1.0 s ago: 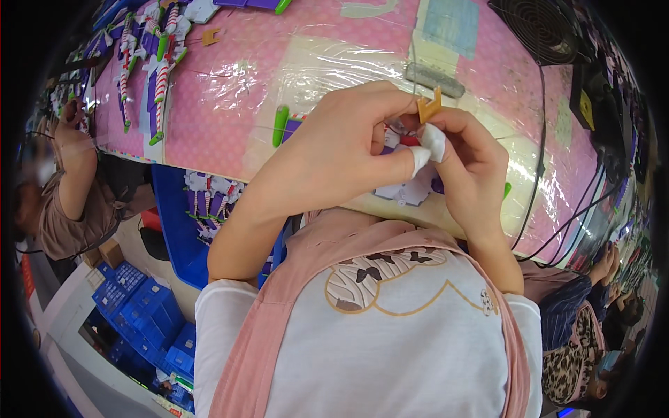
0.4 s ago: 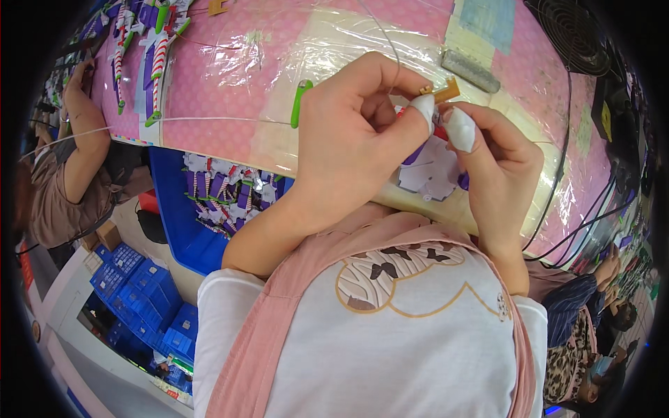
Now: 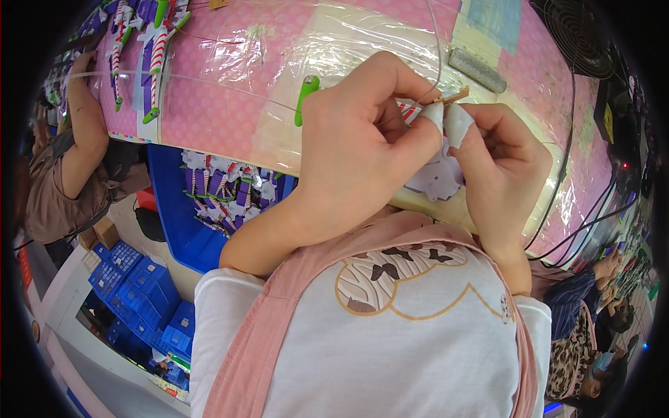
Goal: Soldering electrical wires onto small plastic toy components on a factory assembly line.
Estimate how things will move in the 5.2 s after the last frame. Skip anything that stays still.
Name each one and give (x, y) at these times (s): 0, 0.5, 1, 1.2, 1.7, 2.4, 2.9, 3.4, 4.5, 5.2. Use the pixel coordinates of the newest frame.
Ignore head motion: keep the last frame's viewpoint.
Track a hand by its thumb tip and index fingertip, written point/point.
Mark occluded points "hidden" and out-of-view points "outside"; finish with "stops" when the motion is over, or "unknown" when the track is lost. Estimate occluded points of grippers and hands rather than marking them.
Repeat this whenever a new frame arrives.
small green and tan circuit board: (454, 97) (460, 99) (460, 98) (462, 100) (469, 108) (465, 103) (459, 105) (468, 102) (478, 103) (479, 103)
thin silver solder wire: (235, 90) (248, 78) (244, 86) (239, 93) (244, 90) (271, 59) (264, 80) (253, 109) (252, 101) (254, 102)
left hand: (418, 113)/(418, 94) (425, 115)/(430, 100) (425, 118)/(427, 103) (425, 120)/(430, 108) (426, 134)/(437, 119) (427, 115)/(450, 90) (434, 107)/(444, 89) (449, 112)/(445, 93) (447, 113)/(445, 100) (451, 114)/(449, 102)
right hand: (452, 114)/(451, 112) (456, 113)/(454, 110) (454, 118)/(447, 115) (458, 117)/(447, 117) (470, 118)/(457, 119) (476, 113)/(464, 119) (512, 129)/(511, 136) (489, 137)/(482, 128) (497, 110)/(472, 116) (497, 109)/(476, 111)

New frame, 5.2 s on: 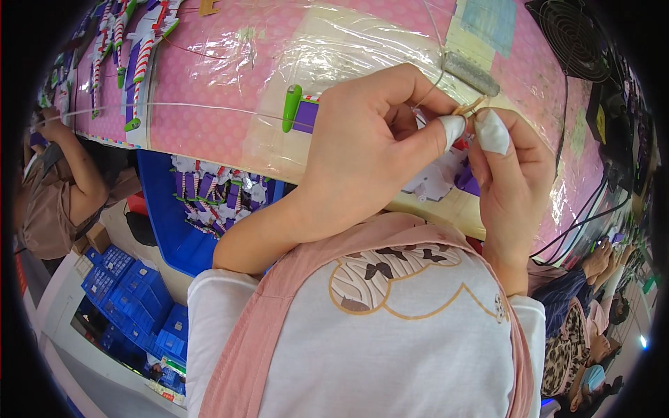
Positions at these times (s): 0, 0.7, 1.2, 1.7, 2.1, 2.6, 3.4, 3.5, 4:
small green and tan circuit board: (469, 107) (465, 84) (461, 68) (458, 69) (458, 69) (458, 69) (458, 69) (458, 69) hidden
black soldering iron: hidden hidden (632, 122) (621, 131) (530, 127) (523, 123) (517, 129) (522, 129) (620, 125)
thin silver solder wire: (240, 110) (334, 22) (267, 13) (224, 71) (224, 82) (223, 86) (218, 90) (221, 92) hidden
left hand: (441, 121)/(439, 107) (447, 102)/(449, 87) (455, 92)/(460, 81) (408, 99)/(419, 88) (392, 98)/(387, 88) (399, 94)/(396, 83) (395, 100)/(391, 89) (395, 96)/(392, 83) (455, 80)/(457, 59)
right hand: (489, 115)/(467, 116) (458, 59)/(481, 84) (498, 94)/(478, 91) (636, 164)/(628, 148) (558, 142)/(541, 136) (550, 133)/(533, 132) (547, 134)/(531, 139) (552, 138)/(536, 142) (625, 133)/(617, 127)

